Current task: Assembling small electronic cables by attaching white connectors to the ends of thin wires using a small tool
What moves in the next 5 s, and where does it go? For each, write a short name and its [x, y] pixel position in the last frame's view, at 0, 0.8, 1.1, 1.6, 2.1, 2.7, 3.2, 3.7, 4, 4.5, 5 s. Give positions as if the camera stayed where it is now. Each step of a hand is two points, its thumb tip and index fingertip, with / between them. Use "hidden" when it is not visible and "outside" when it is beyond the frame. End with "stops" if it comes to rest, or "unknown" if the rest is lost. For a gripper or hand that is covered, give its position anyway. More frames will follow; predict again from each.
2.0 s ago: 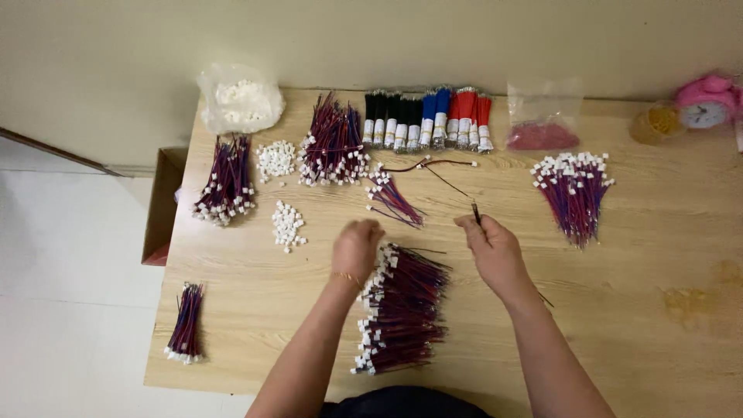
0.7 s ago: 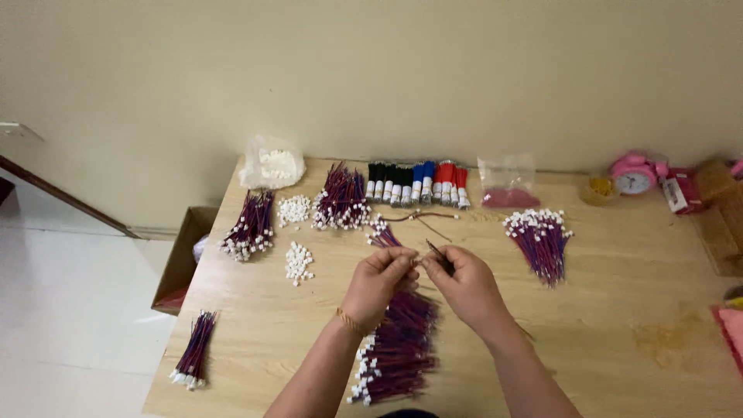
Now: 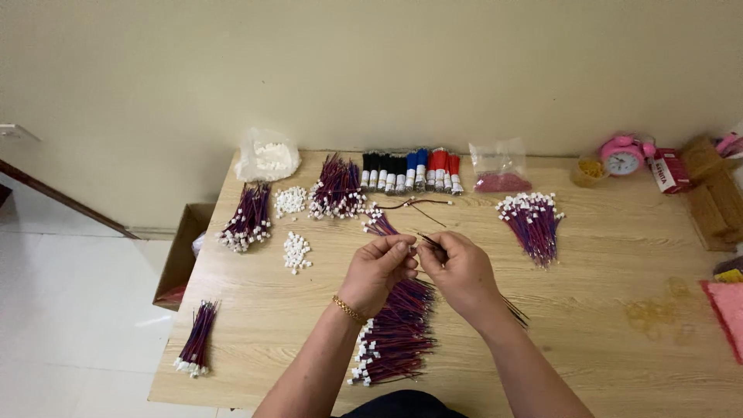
small bunch of black wires: [438, 248] [419, 241] [416, 250] [435, 234] [426, 223] [423, 234] [429, 246] [429, 246] [431, 251] [429, 247] [424, 228]
red-blue cable with white connector: [413, 247] [399, 240] [401, 252] [403, 251] [403, 251] hidden hidden hidden hidden hidden hidden
red-blue cable with white connector: hidden hidden hidden hidden [371, 229] [411, 226] [408, 247] [402, 244] [404, 249] [402, 247] [407, 230]
left hand: [405, 244]/[413, 242] [392, 241]/[398, 239] [398, 255]/[402, 254] [374, 245]/[372, 238] [365, 232]/[365, 230] [403, 235]/[401, 223] [407, 250]/[404, 243] [400, 251]/[400, 236] [403, 255]/[404, 240] [402, 253]/[402, 238] [406, 234]/[404, 225]
right hand: [420, 251]/[423, 249] [404, 240]/[405, 248] [403, 248]/[410, 251] [430, 235]/[421, 239] [419, 226]/[418, 231] [411, 236]/[410, 236] [411, 250]/[411, 249] [416, 249]/[421, 246] [418, 254]/[423, 252] [413, 251]/[419, 247] [413, 229]/[420, 228]

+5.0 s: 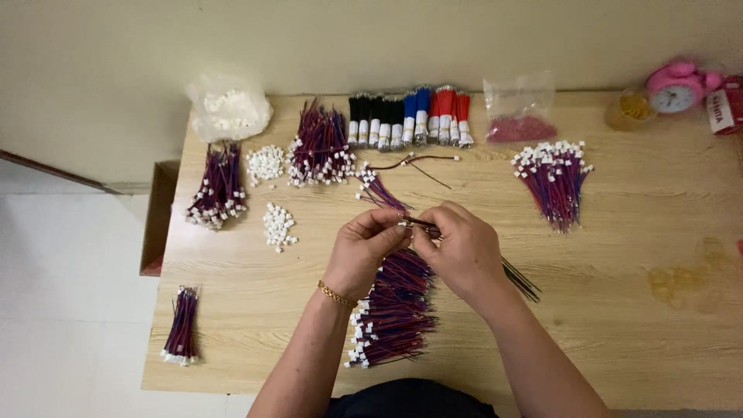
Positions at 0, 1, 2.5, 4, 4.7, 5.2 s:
small bunch of black wires: [426, 226] [404, 220] [424, 255] [418, 240] [409, 231] [414, 200]
red-blue cable with white connector: hidden [371, 200] [398, 242] [404, 237] [396, 229] [402, 231]
left hand: [404, 228]/[401, 216] [362, 206]/[360, 195] [386, 251]/[390, 236] [397, 244]/[401, 235] [367, 210]/[368, 202] [371, 197]/[365, 193]
right hand: [412, 227]/[421, 226] [399, 223]/[404, 229] [404, 258]/[402, 256] [405, 252]/[410, 251] [405, 241]/[408, 243] [415, 209]/[411, 197]

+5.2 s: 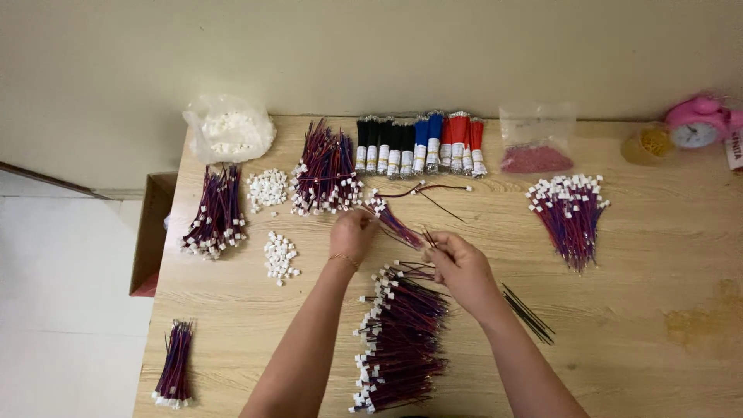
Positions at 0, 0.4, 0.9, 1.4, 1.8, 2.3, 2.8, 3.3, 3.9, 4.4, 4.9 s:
small bunch of black wires: [431, 242] [434, 263] [450, 313] [458, 350] [456, 345] [448, 300] [483, 271] [469, 279] [450, 351] [460, 357] [458, 340]
red-blue cable with white connector: [383, 224] [377, 243] [411, 294] [417, 313] [422, 313] [414, 282] [449, 275] [443, 272] [422, 315] [429, 320] [432, 306]
left hand: [379, 226]/[373, 221] [361, 252]/[357, 243] [400, 302]/[402, 290] [407, 322]/[413, 306] [414, 321]/[419, 307] [406, 304]/[402, 299] [429, 273]/[427, 273] [426, 282]/[430, 273] [415, 320]/[425, 310] [419, 325]/[430, 314] [422, 308]/[430, 300]
right hand: [433, 253]/[427, 238] [430, 269]/[426, 265] [441, 325]/[438, 314] [440, 359]/[445, 356] [437, 355]/[445, 347] [443, 305]/[441, 303] [484, 276]/[482, 275] [470, 283]/[466, 276] [450, 358]/[451, 357] [456, 361]/[463, 366] [456, 339]/[459, 342]

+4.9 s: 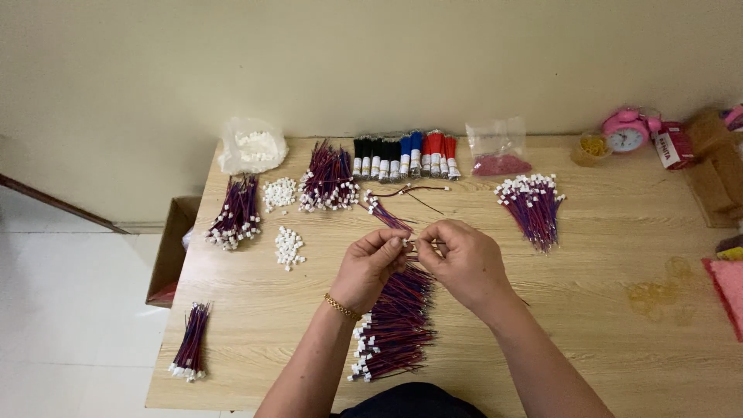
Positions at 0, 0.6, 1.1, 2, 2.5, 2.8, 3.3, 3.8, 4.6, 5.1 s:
bunch of black wires: [522, 301] [522, 301] [522, 301] [492, 273] [483, 277] [486, 276] [499, 264] [467, 235] [439, 218] [431, 234]
left hand: [400, 239]/[407, 236] [402, 234]/[408, 232] [405, 241]/[410, 238] [383, 214]/[388, 216] [417, 257]/[405, 238] [413, 287]/[404, 269] [391, 223]/[387, 215] [386, 229]/[382, 226] [381, 228]/[380, 216] [389, 238]/[396, 228]
right hand: [421, 242]/[424, 244] [421, 234]/[425, 238] [411, 241]/[416, 246] [488, 281]/[498, 272] [488, 285]/[494, 287] [491, 284]/[499, 283] [496, 271]/[501, 280] [465, 249]/[462, 253] [424, 223]/[423, 227] [422, 237]/[423, 232]

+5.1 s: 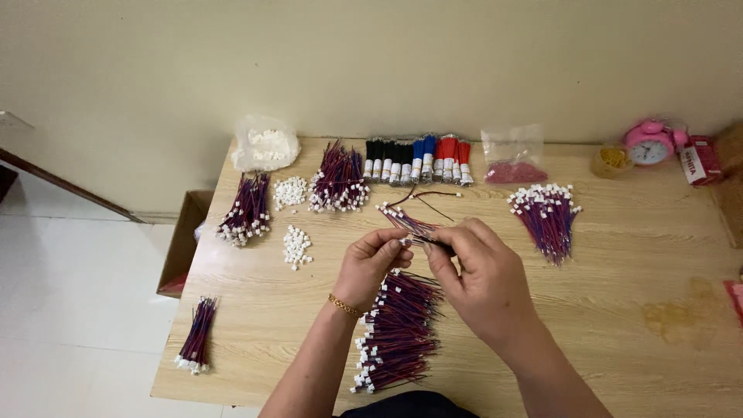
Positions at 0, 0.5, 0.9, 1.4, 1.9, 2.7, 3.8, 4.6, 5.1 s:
bunch of black wires: [439, 244] [447, 247] [450, 247] [430, 249] [453, 239] [443, 235] [440, 248] [429, 247] [471, 224]
red-blue cable with white connector: [407, 242] [421, 251] [426, 247] [409, 267] [413, 265] hidden hidden hidden hidden
red-blue cable with white connector: hidden hidden hidden hidden [391, 230] [405, 236] [415, 247] [412, 258] [410, 263]
left hand: [397, 242]/[405, 232] [410, 251]/[417, 243] [415, 248]/[421, 240] [401, 264]/[405, 258] [376, 219]/[375, 207] [394, 233]/[396, 226] [413, 252]/[414, 235] [411, 260]/[412, 248] [397, 226]/[399, 219]
right hand: [430, 245]/[431, 240] [440, 252]/[445, 247] [439, 251]/[445, 249] [426, 257]/[427, 266] [447, 241]/[447, 244] [433, 239]/[433, 241] [433, 255]/[440, 245] [423, 255]/[425, 260] [467, 225]/[464, 223]

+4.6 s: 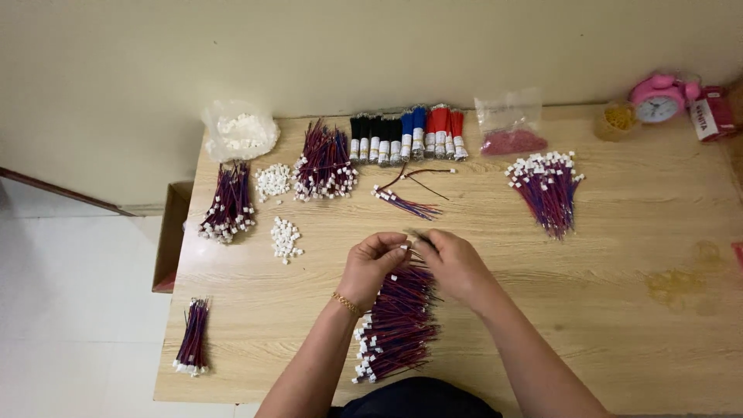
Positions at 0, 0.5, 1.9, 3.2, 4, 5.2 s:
bunch of black wires: [421, 239] [466, 204] [447, 244] [439, 251] [468, 216] [439, 248]
red-blue cable with white connector: hidden [398, 204] [419, 235] [414, 251] [411, 251] hidden
red-blue cable with white connector: hidden hidden hidden hidden [401, 210] [413, 241]
left hand: [404, 251]/[405, 239] [389, 209]/[391, 202] [413, 236]/[416, 231] [401, 242]/[411, 238] [391, 242]/[390, 237] [402, 241]/[404, 240]
right hand: [416, 249]/[419, 252] [462, 209]/[459, 206] [433, 247]/[431, 242] [423, 256]/[430, 251] [459, 219]/[452, 220] [423, 255]/[421, 253]

